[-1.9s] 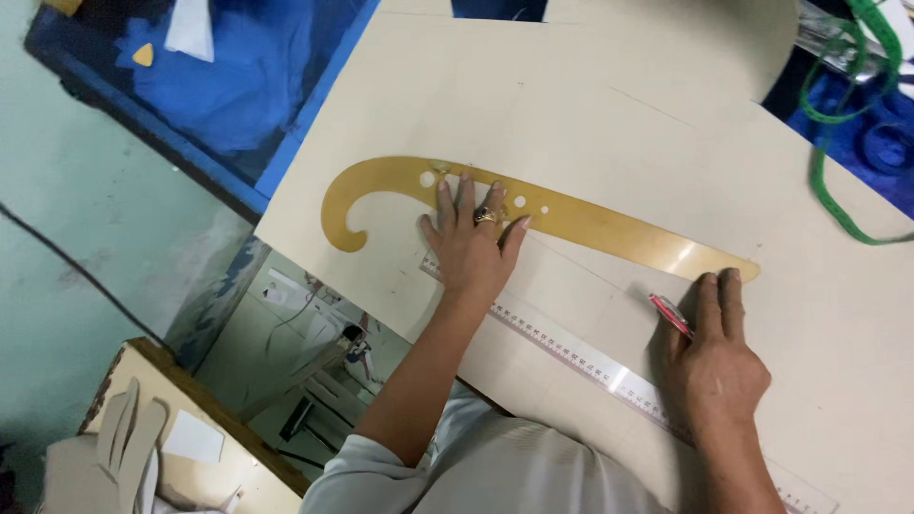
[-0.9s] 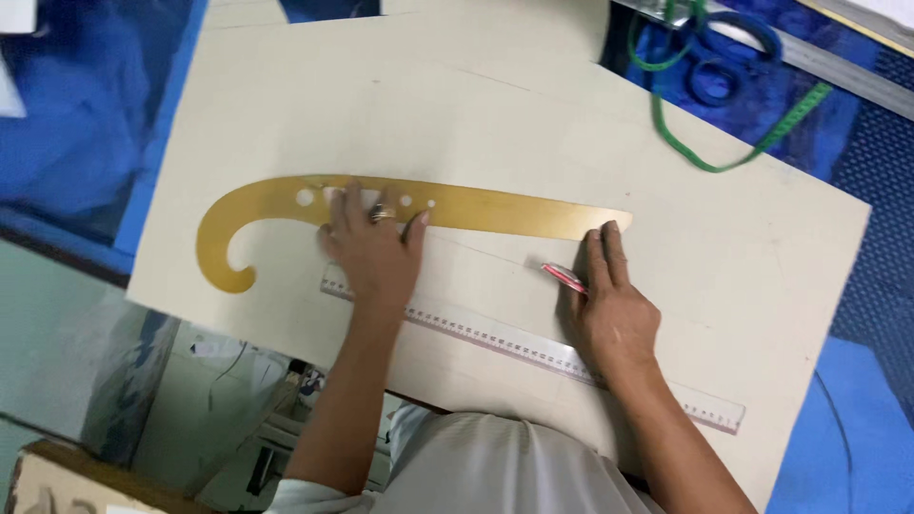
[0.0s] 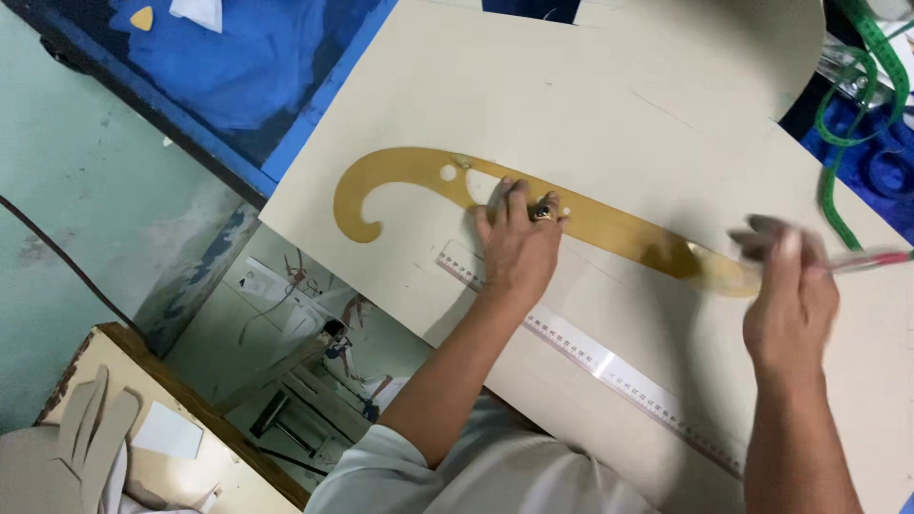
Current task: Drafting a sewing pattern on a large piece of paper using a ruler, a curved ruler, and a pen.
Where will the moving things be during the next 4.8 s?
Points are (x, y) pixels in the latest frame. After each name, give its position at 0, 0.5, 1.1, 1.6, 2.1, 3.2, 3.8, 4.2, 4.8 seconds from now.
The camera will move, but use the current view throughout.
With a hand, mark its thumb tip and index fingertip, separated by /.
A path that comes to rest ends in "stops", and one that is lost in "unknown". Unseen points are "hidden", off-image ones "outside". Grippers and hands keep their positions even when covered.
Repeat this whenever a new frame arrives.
yellow curved ruler: (566, 211) (560, 210) (567, 213) (564, 215) (563, 209) (581, 218) (678, 274) (757, 300) (776, 307)
red and clear pen: (850, 264) (546, 151) (710, 213) (764, 233) (768, 241) (716, 307) (840, 379) outside (908, 405)
left hand: (565, 218)/(552, 201) (561, 216)/(547, 206) (563, 224)/(554, 201) (583, 225)/(578, 218) (694, 303)/(710, 289) (512, 211)/(504, 162) (611, 242)/(599, 221) (685, 267)/(668, 250) (733, 334)/(755, 297)
right hand: (793, 233)/(750, 222) (520, 151)/(516, 150) (681, 213)/(670, 213) (739, 239)/(725, 233) (749, 248)/(735, 244) (672, 313)/(707, 287) (775, 365)/(814, 356) (878, 391)/outside (850, 380)/(890, 379)

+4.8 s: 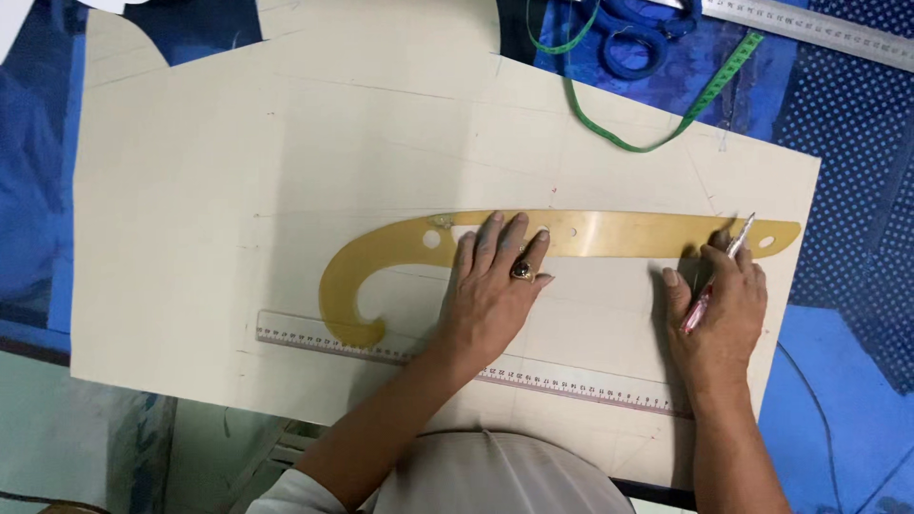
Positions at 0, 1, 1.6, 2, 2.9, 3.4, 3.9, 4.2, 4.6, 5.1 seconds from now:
red and clear pen: (718, 273) (722, 281) (717, 280) (716, 279) (721, 279) (776, 271) (617, 188) (614, 191) (671, 189) (854, 205)
left hand: (549, 276)/(544, 237) (551, 269)/(566, 239) (541, 263)/(553, 244) (537, 267)/(550, 243) (571, 263)/(581, 232) (580, 268)/(592, 236) (579, 266)/(585, 235) (579, 267)/(583, 242) (576, 264)/(591, 235) (572, 266)/(592, 233)
right hand: (664, 271)/(702, 251) (680, 267)/(710, 258) (683, 269)/(704, 261) (683, 268)/(705, 261) (683, 263)/(708, 261) (730, 222)/(714, 202) (595, 188)/(579, 195) (582, 193)/(567, 203) (654, 188)/(637, 204) (818, 207)/(794, 214)

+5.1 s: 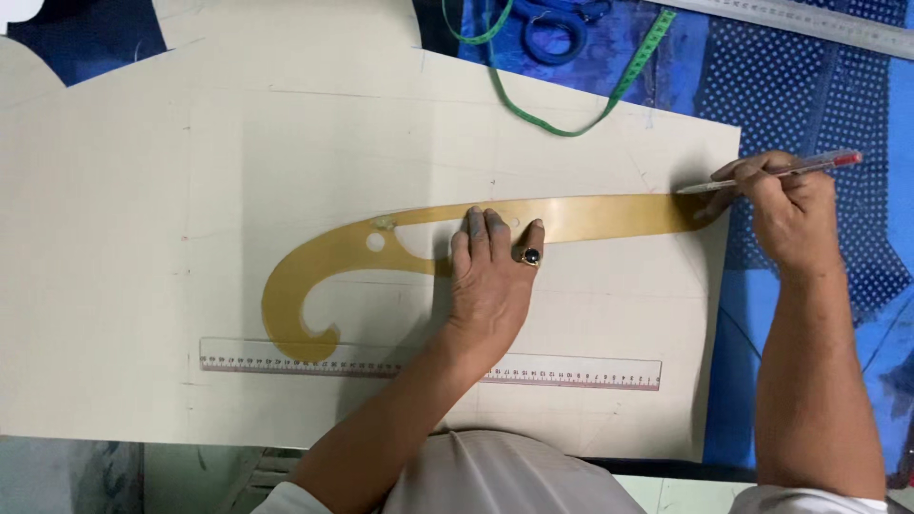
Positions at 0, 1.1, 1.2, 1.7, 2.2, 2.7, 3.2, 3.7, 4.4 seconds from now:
yellow curved ruler: (514, 223) (508, 289) (507, 297) (505, 305) (488, 314) (489, 313) (424, 232) (415, 156) (376, 152)
red and clear pen: (771, 173) (638, 314) (633, 325) (594, 329) (596, 312) (599, 314) (613, 231) (529, 112) (495, 203)
left hand: (520, 258)/(535, 223) (475, 351)/(483, 323) (439, 338)/(442, 318) (307, 390)/(299, 337) (266, 414)/(281, 384) (284, 441)/(274, 400) (206, 253)/(215, 231) (161, 110)/(175, 84) (156, 132)/(157, 69)
right hand: (740, 177)/(720, 186) (616, 304)/(620, 284) (608, 318)/(619, 298) (540, 347)/(575, 302) (541, 332)/(578, 293) (546, 324)/(583, 296) (569, 232)/(586, 223) (475, 132)/(511, 112) (457, 208)/(476, 184)

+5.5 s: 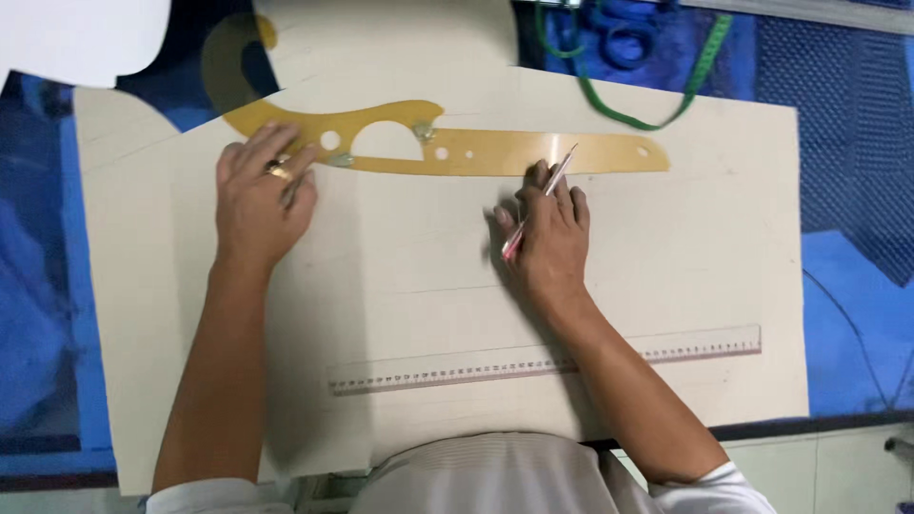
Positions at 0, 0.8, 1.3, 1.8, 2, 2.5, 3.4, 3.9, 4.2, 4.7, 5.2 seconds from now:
yellow curved ruler: (468, 153) (468, 145) (467, 154) (469, 155) (468, 155) (462, 151) (452, 149) (454, 148) (452, 150) stops
red and clear pen: (540, 201) (530, 182) (531, 197) (536, 195) (533, 197) (529, 196) (542, 194) stops
left hand: (310, 176)/(319, 152) (306, 167)/(316, 146) (306, 167)/(315, 147) (306, 170)/(317, 148) (305, 169)/(316, 148) (296, 165)/(306, 140) (290, 162)/(299, 138) (289, 162)/(299, 137) (289, 162)/(298, 138) (266, 159)/(271, 122) (285, 181)/(281, 122)
right hand: (492, 215)/(519, 199) (488, 189)/(517, 177) (492, 203)/(517, 193) (495, 205)/(520, 196) (490, 205)/(517, 194) (486, 206)/(513, 195) (503, 196)/(526, 193) (500, 195)/(524, 189) (502, 197)/(526, 194) (505, 198)/(528, 191) (513, 198)/(539, 168)

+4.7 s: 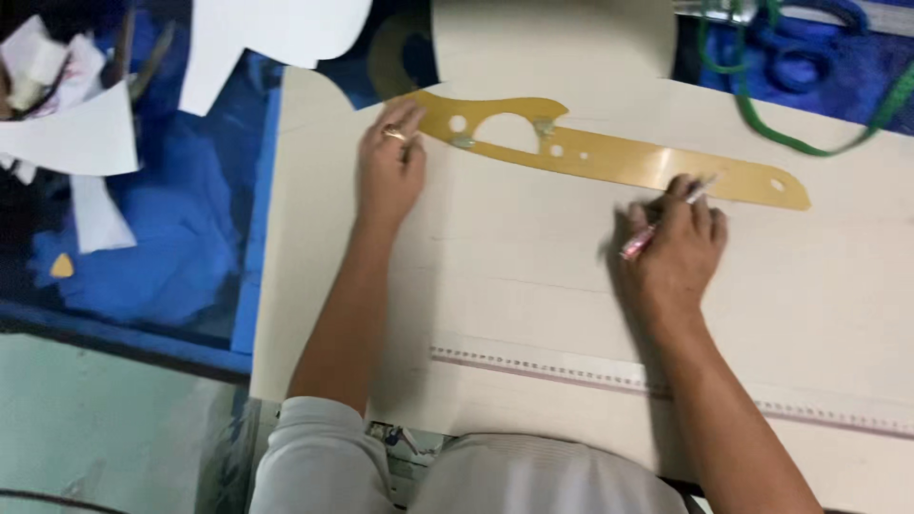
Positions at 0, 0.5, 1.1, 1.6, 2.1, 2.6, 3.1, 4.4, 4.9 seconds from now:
red and clear pen: (668, 216) (675, 213) (675, 212) (677, 213) (701, 199) (527, 192) (584, 208) (491, 165) (708, 184)
left hand: (417, 139)/(429, 107) (428, 161)/(438, 108) (482, 142)/(454, 125) (488, 155)/(455, 104) (486, 156)/(455, 113) (482, 153)/(452, 106) (482, 151)/(443, 121) (481, 154)/(454, 110) (482, 154)/(444, 113)
right hand: (631, 207)/(657, 204) (640, 209)/(675, 182) (639, 208)/(678, 179) (640, 212)/(664, 201) (678, 187)/(683, 177) (510, 204)/(510, 175) (569, 207)/(568, 180) (486, 168)/(476, 155) (675, 187)/(670, 185)

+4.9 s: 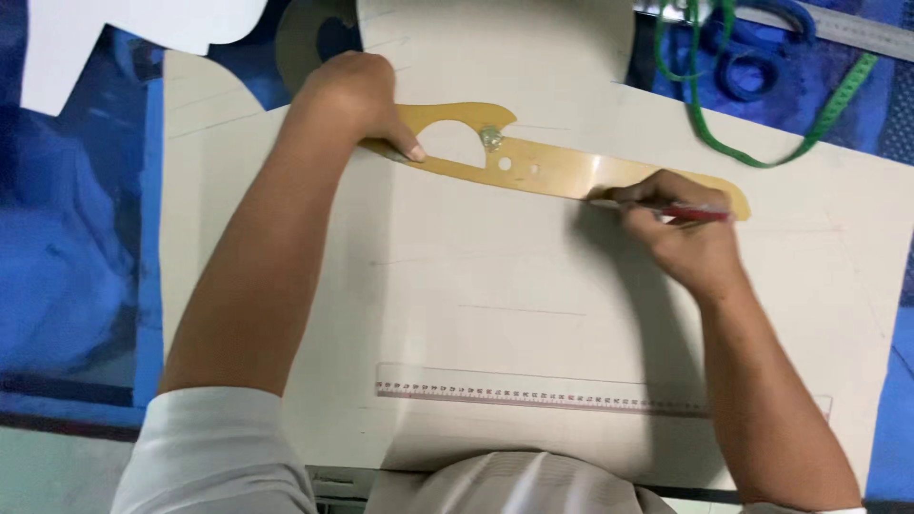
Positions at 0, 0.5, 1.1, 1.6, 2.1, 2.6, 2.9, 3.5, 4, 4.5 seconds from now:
yellow curved ruler: (533, 168) (530, 169) (543, 170) (613, 183) (605, 194) (600, 195) (578, 187) (636, 192) (667, 193) (671, 195)
red and clear pen: (660, 208) (783, 215) (643, 258) (760, 248) (757, 271) (757, 261) (743, 267) (781, 262) (823, 257) (749, 246)
left hand: (420, 166)/(374, 115) (417, 163)/(369, 131) (482, 211)/(478, 154) (609, 261)/(597, 190) (524, 211)/(543, 177) (501, 201)/(509, 198) (479, 181)/(482, 178) (567, 182)/(571, 183) (589, 226)/(624, 197) (652, 257)/(666, 212)
right hand: (627, 210)/(622, 207) (744, 218)/(733, 215) (611, 258)/(645, 229) (709, 237)/(750, 226) (709, 251)/(752, 244) (710, 250)/(747, 246) (694, 257)/(733, 250) (748, 244)/(777, 240) (785, 239)/(817, 236) (719, 236)/(745, 226)

